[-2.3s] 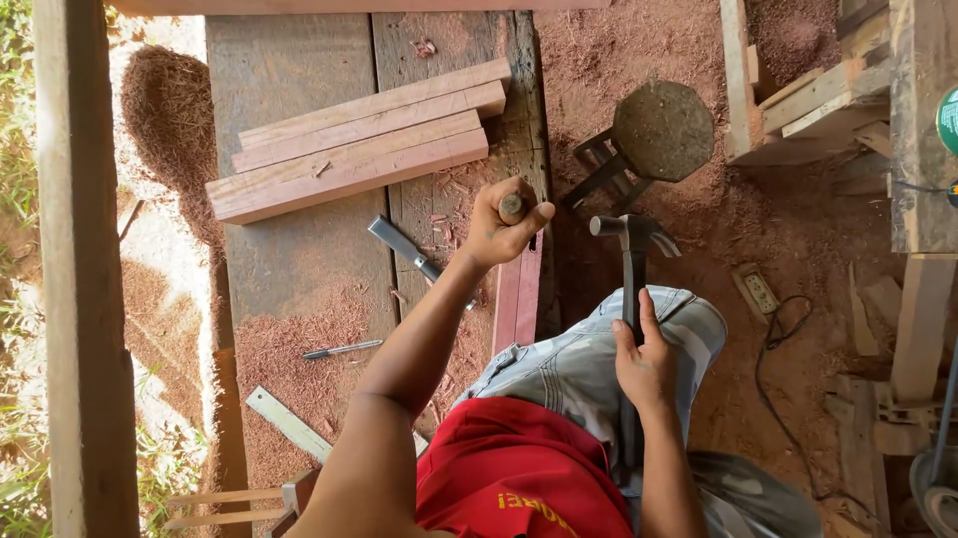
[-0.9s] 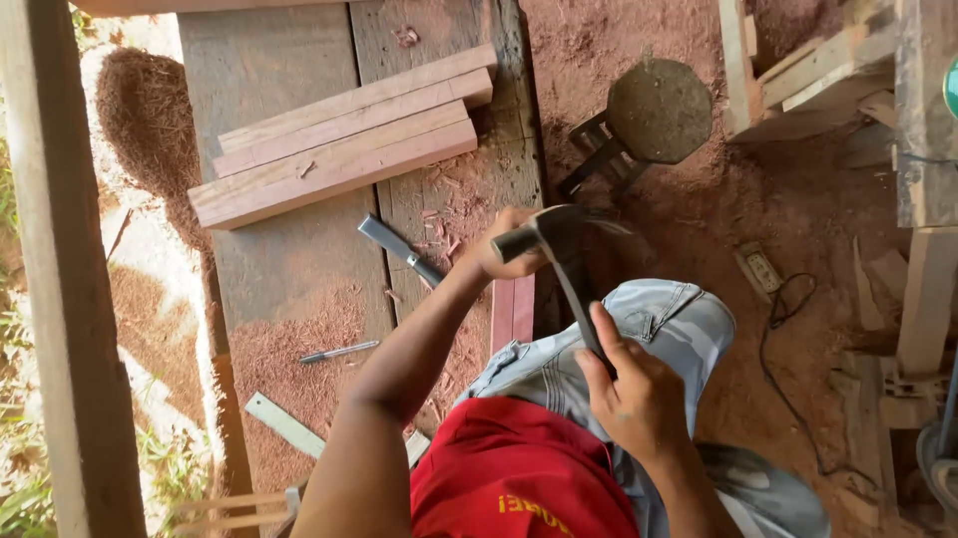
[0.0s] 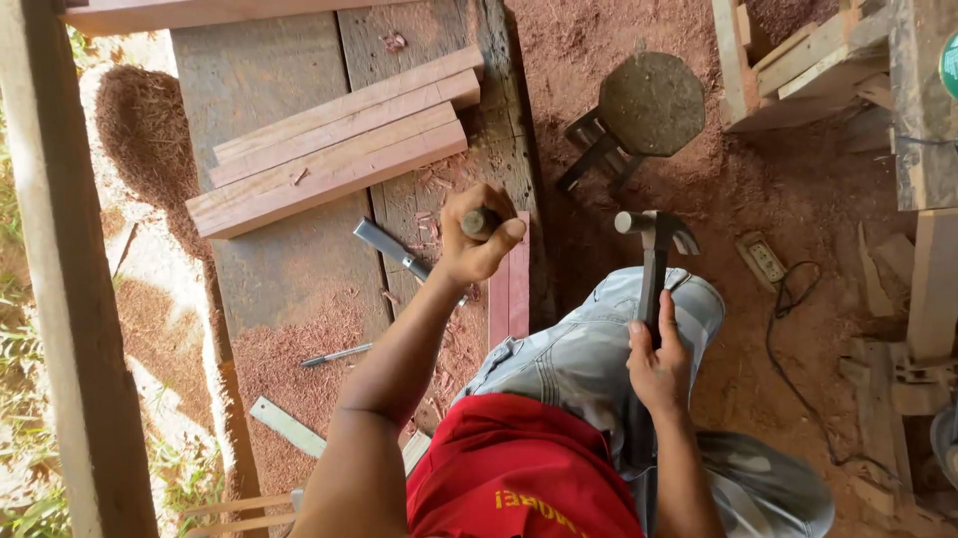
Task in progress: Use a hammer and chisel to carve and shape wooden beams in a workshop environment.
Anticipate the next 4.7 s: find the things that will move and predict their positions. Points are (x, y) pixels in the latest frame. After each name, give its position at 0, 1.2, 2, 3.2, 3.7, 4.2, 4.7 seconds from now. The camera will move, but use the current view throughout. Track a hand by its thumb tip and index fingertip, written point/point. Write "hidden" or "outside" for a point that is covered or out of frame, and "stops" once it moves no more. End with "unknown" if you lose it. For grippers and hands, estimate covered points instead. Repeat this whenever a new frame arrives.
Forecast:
claw hammer with black handle: (653, 284) (654, 277) (656, 279) (797, 317) (667, 289) (601, 295) (582, 283)
narrow chisel with wooden handle: (484, 224) (534, 220) (552, 216) (537, 228) (540, 234) (537, 244) (530, 236)
left hand: (526, 223)/(501, 226) (574, 233)/(542, 230) (588, 229)/(551, 222) (572, 237)/(541, 231) (571, 241)/(542, 231) (562, 230)/(536, 224) (560, 242)/(544, 229)
right hand: (635, 321)/(665, 288) (635, 314)/(668, 279) (636, 312)/(669, 278) (734, 347)/(825, 308) (660, 372)/(695, 323) (614, 356)/(639, 308) (603, 344)/(625, 299)

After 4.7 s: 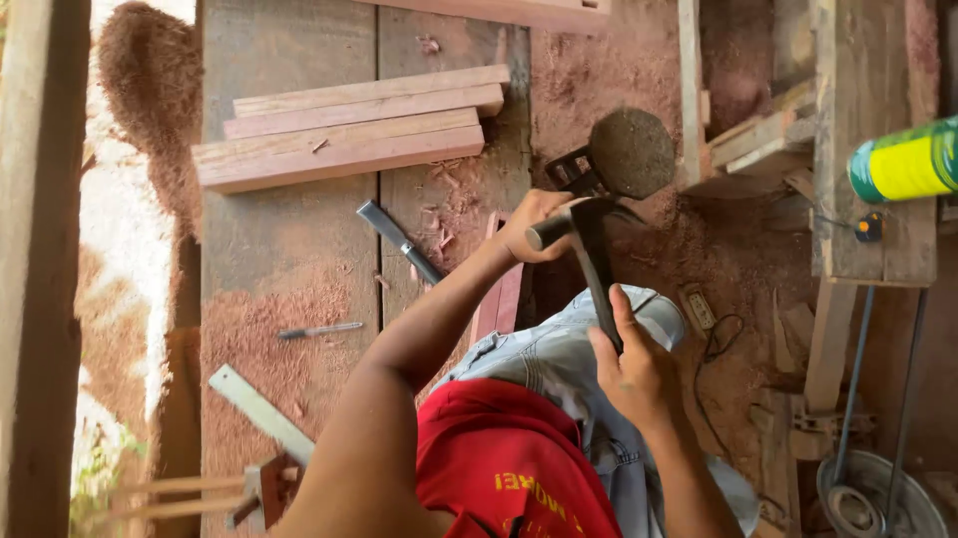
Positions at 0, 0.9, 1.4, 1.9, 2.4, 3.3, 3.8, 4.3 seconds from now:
claw hammer with black handle: (599, 276) (663, 326) (690, 348) (661, 331) (667, 330) (638, 328) (637, 337) (645, 333)
narrow chisel with wooden handle: (545, 235) (538, 219) (531, 218) (525, 217) (519, 216) (567, 134) (501, 210) (494, 215)
left hand: (575, 243)/(563, 230) (563, 224)/(544, 221) (558, 223)/(540, 222) (554, 223)/(535, 223) (548, 221)/(529, 223) (602, 126)/(582, 145) (528, 213)/(507, 217) (518, 220)/(498, 222)
right hand: (611, 332)/(635, 295) (671, 387)/(635, 401) (696, 404)/(672, 339) (639, 339)/(684, 305) (635, 342)/(690, 313) (618, 338)/(649, 311) (621, 338)/(651, 312) (626, 338)/(656, 312)

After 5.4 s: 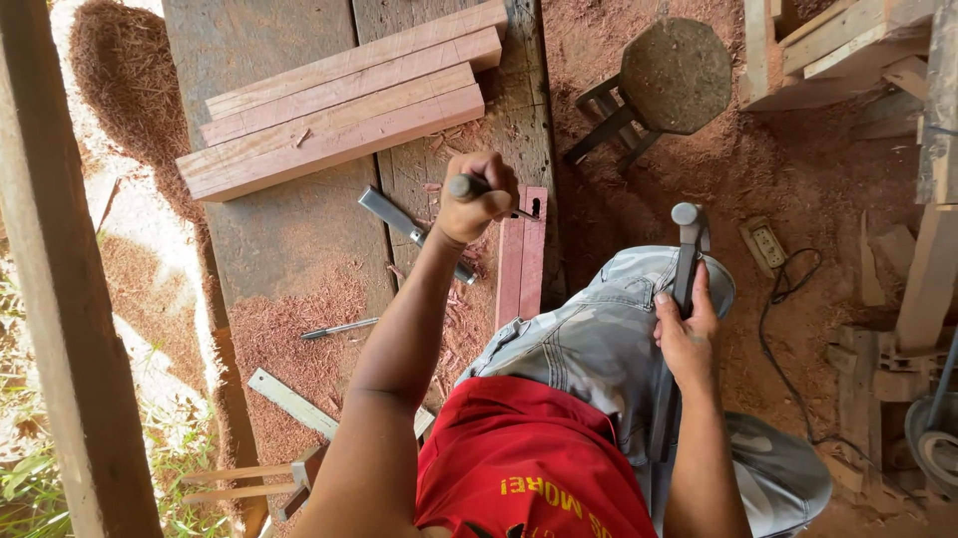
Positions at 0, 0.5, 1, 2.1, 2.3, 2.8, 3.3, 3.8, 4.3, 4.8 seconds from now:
claw hammer with black handle: (683, 287) (820, 280) (773, 285) (786, 240) (607, 256) (613, 278) (602, 280) (650, 290) (660, 296) (658, 297)
narrow chisel with wooden handle: (477, 190) (544, 205) (544, 201) (556, 207) (541, 217) (503, 184) (508, 146) (483, 153) (517, 177) (539, 190)
left hand: (509, 197)/(486, 197) (580, 214)/(551, 210) (577, 212)/(553, 207) (586, 215)/(582, 198) (565, 208)/(568, 196) (540, 182)/(505, 187) (542, 107)/(520, 133) (511, 160)/(491, 127) (556, 169)/(531, 177) (580, 190)/(548, 193)
right hand: (659, 297)/(699, 261) (716, 309)/(736, 286) (669, 320)/(701, 297) (665, 303)/(681, 274) (608, 298)/(627, 247) (602, 301)/(622, 267) (598, 296)/(620, 262) (638, 302)/(663, 269) (646, 306)/(675, 273) (642, 306)/(674, 273)

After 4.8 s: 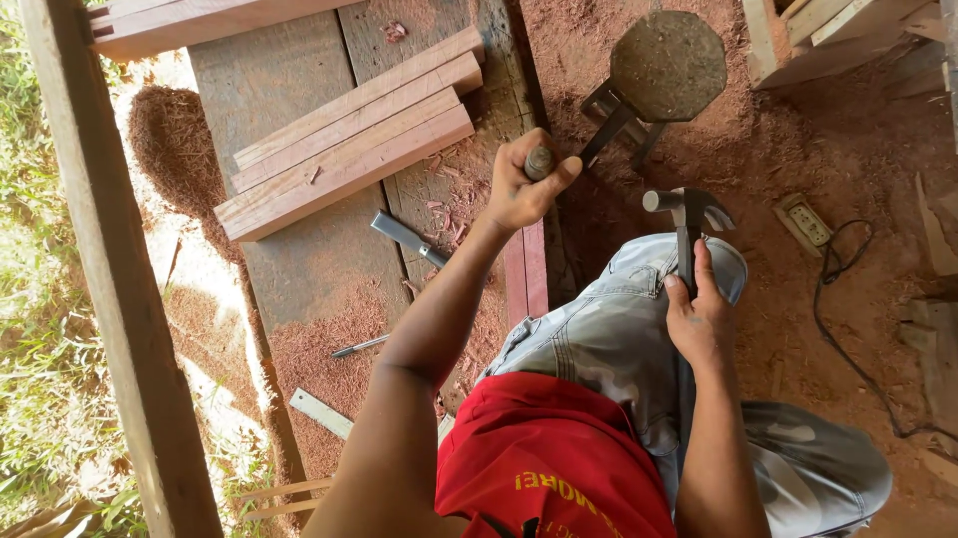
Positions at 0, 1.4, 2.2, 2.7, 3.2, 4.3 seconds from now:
narrow chisel with wooden handle: (536, 167) (535, 104) (525, 250) (534, 260) stops
left hand: (576, 161)/(546, 170) (553, 39)/(554, 70) (557, 274)/(534, 267) (565, 291)/(543, 277) (561, 290)/(540, 275) (570, 287)/(551, 274)

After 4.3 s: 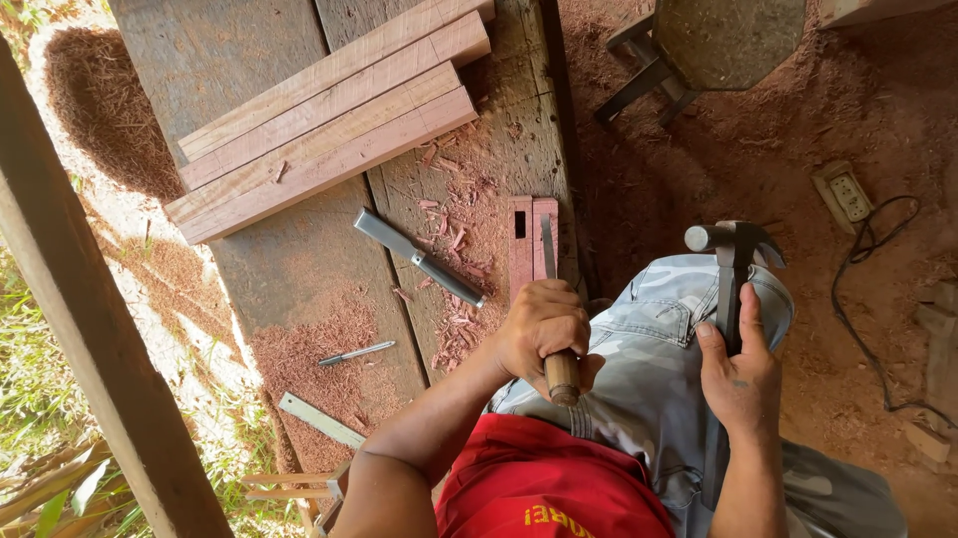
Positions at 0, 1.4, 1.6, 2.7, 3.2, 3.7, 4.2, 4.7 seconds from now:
claw hammer with black handle: (729, 306) outside (812, 418) outside (749, 276) (745, 273) (745, 271) (754, 279)
narrow chisel with wooden handle: (557, 326) (543, 228) (543, 222) (553, 212) (558, 324) (498, 202) (467, 174) (473, 177)
left hand: (593, 362)/(571, 351) (584, 234)/(545, 228) (580, 232)/(547, 222) (580, 222)/(554, 216) (591, 371)/(577, 347) (557, 196)/(529, 204) (495, 148)/(477, 157) (506, 157)/(487, 167)
right hand: (703, 324)/(748, 285) outside (654, 420)/(719, 391) outside (722, 293)/(774, 252) (729, 286)/(770, 245) (730, 280)/(775, 241) (734, 286)/(780, 247)

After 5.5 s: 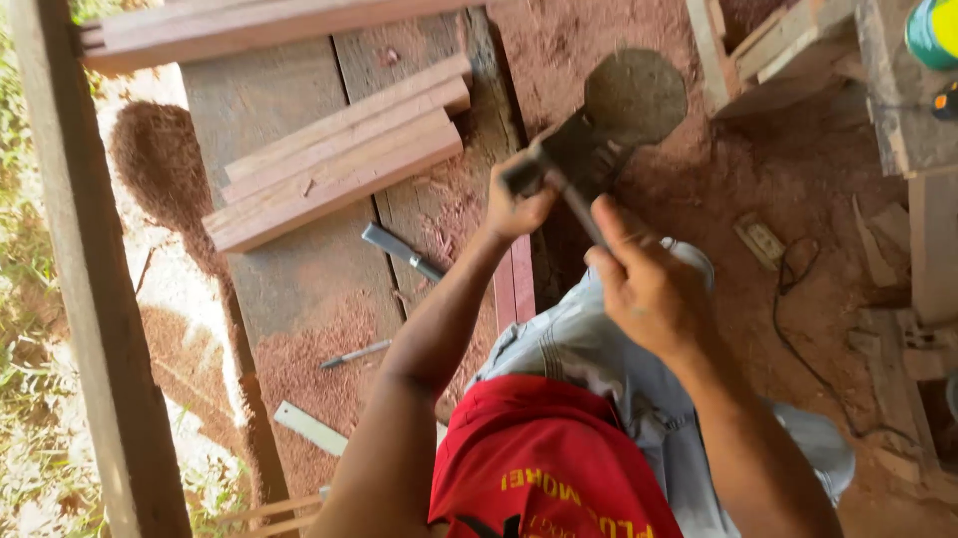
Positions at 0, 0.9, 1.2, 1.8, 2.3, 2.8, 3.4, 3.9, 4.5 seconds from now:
claw hammer with black handle: (581, 209) (655, 273) (655, 276) (652, 277) (762, 272) (898, 335) (668, 241) (659, 264) (659, 267)
narrow chisel with wooden handle: (519, 185) (529, 267) (516, 168) (524, 176) (545, 185) (539, 192) (536, 206) (555, 160) (398, 271)
left hand: (554, 182)/(547, 181) (559, 254)/(535, 260) (557, 151)/(529, 170) (559, 162)/(533, 182) (572, 178)/(550, 187) (570, 177)/(543, 192) (577, 218)/(543, 223) (588, 169)/(568, 187) (447, 258)/(455, 248)
right hand: (599, 253)/(608, 204) (645, 286)/(668, 248) (642, 291)/(662, 256) (636, 291)/(665, 252) (710, 263)/(720, 245) (671, 241)/(726, 166) (652, 264)/(678, 223) (644, 282)/(672, 246) (644, 278)/(673, 244)

